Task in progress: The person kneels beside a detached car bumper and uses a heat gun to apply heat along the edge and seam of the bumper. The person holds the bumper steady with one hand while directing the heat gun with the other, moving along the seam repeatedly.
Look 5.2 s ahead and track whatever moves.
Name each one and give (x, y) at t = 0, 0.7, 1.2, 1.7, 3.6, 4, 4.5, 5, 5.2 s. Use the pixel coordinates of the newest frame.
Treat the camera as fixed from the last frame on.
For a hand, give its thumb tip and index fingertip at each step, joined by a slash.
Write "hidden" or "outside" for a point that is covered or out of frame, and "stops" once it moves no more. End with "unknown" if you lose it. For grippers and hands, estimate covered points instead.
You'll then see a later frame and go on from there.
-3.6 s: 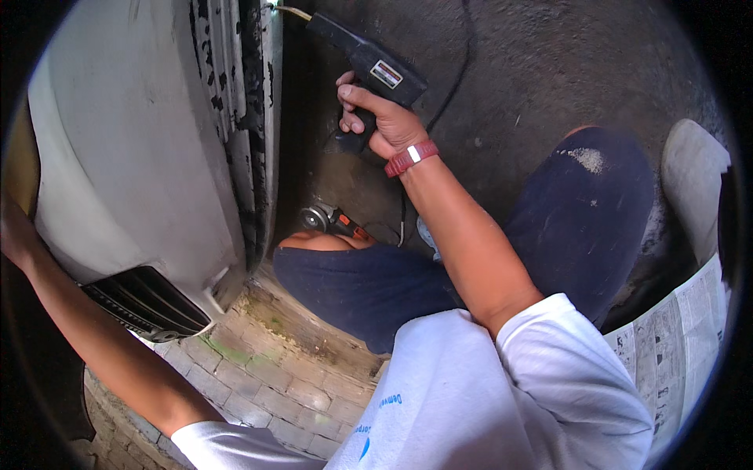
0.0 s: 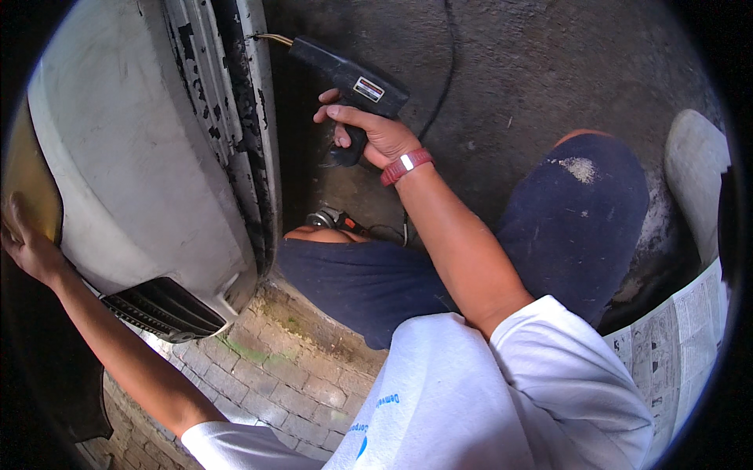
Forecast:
black corded plastic welding gun: (354, 83) (353, 83) (359, 73) (365, 64) (368, 53) stops
right hand: (332, 110)/(325, 98) (331, 111)/(324, 100) (341, 105)/(330, 93) (349, 94)/(333, 80) (366, 52)/(355, 71) (362, 53)/(356, 72) (362, 55)/(354, 75) stops

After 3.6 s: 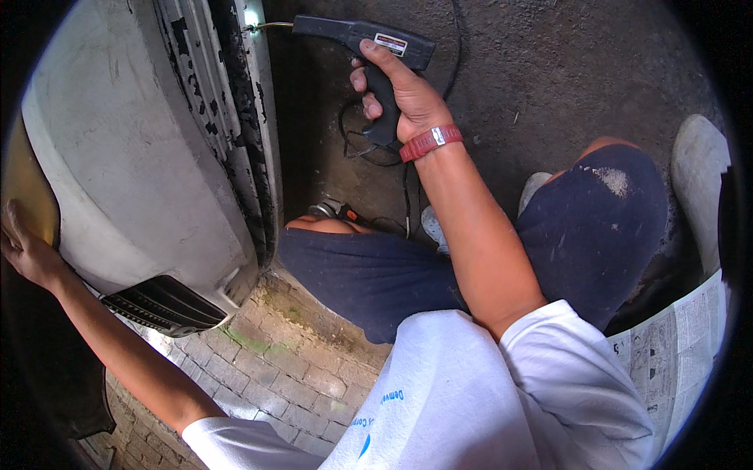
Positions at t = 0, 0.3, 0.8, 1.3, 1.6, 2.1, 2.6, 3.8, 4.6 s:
right hand: (369, 43)/(358, 63) (366, 45)/(359, 64) (365, 47)/(356, 67) (364, 50)/(359, 69) (363, 51)/(358, 72) (364, 51)/(357, 71) (360, 54)/(355, 72) stops

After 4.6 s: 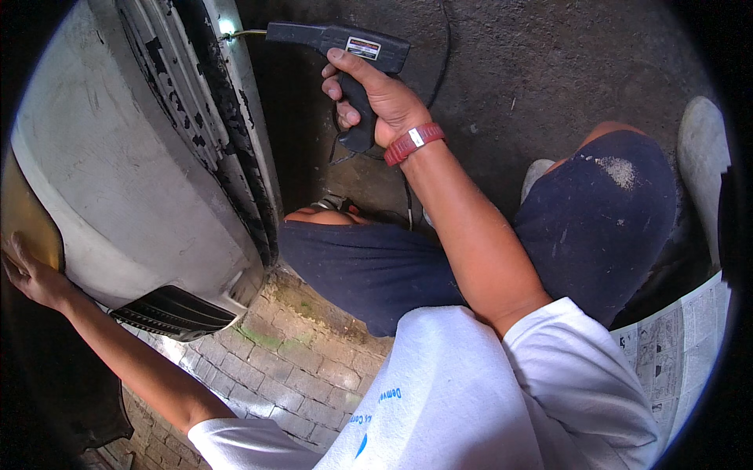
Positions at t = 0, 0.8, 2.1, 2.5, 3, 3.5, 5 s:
black corded plastic welding gun: (345, 48) (345, 48) (347, 43) (352, 42) (358, 40) (348, 44) (345, 35)

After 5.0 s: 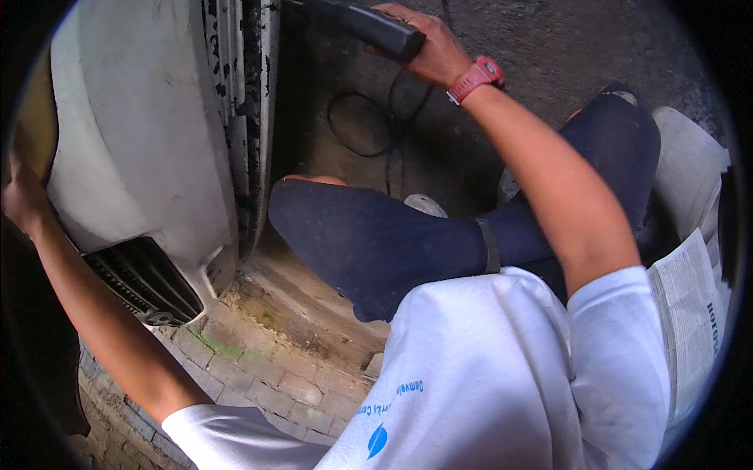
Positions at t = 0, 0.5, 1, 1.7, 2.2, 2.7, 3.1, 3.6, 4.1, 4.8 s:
black corded plastic welding gun: (371, 27) (387, 13) (382, 15) (379, 19) (377, 14) stops
right hand: (373, 46)/(372, 17) (408, 28)/(399, 13) (394, 17)/(388, 3) (392, 17)/(387, 6) (391, 7)/outside (391, 8)/(389, 1) (389, 11)/(386, 1) (391, 6)/(393, 1) stops

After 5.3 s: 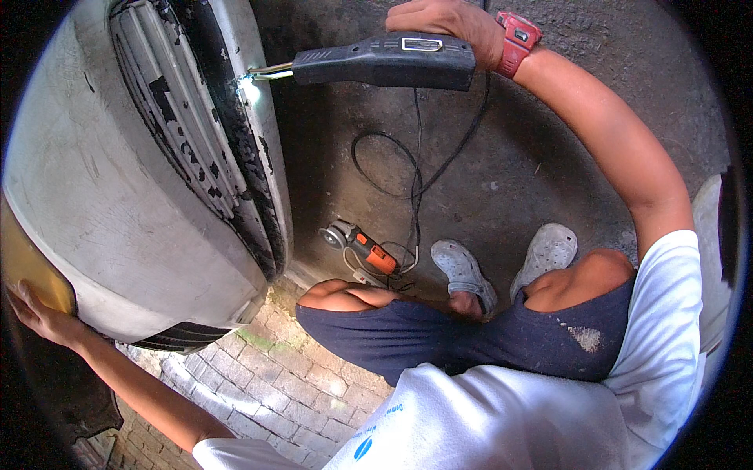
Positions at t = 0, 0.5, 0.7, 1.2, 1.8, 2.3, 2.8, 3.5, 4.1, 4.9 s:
right hand: (407, 45)/(411, 38) (408, 45)/(410, 38) (407, 45)/(409, 38) (407, 44)/(409, 36) (406, 44)/(408, 36) (406, 45)/(408, 37) (405, 44)/(408, 36) (404, 45)/(406, 38) (398, 47)/(376, 35) (401, 49)/(382, 39)

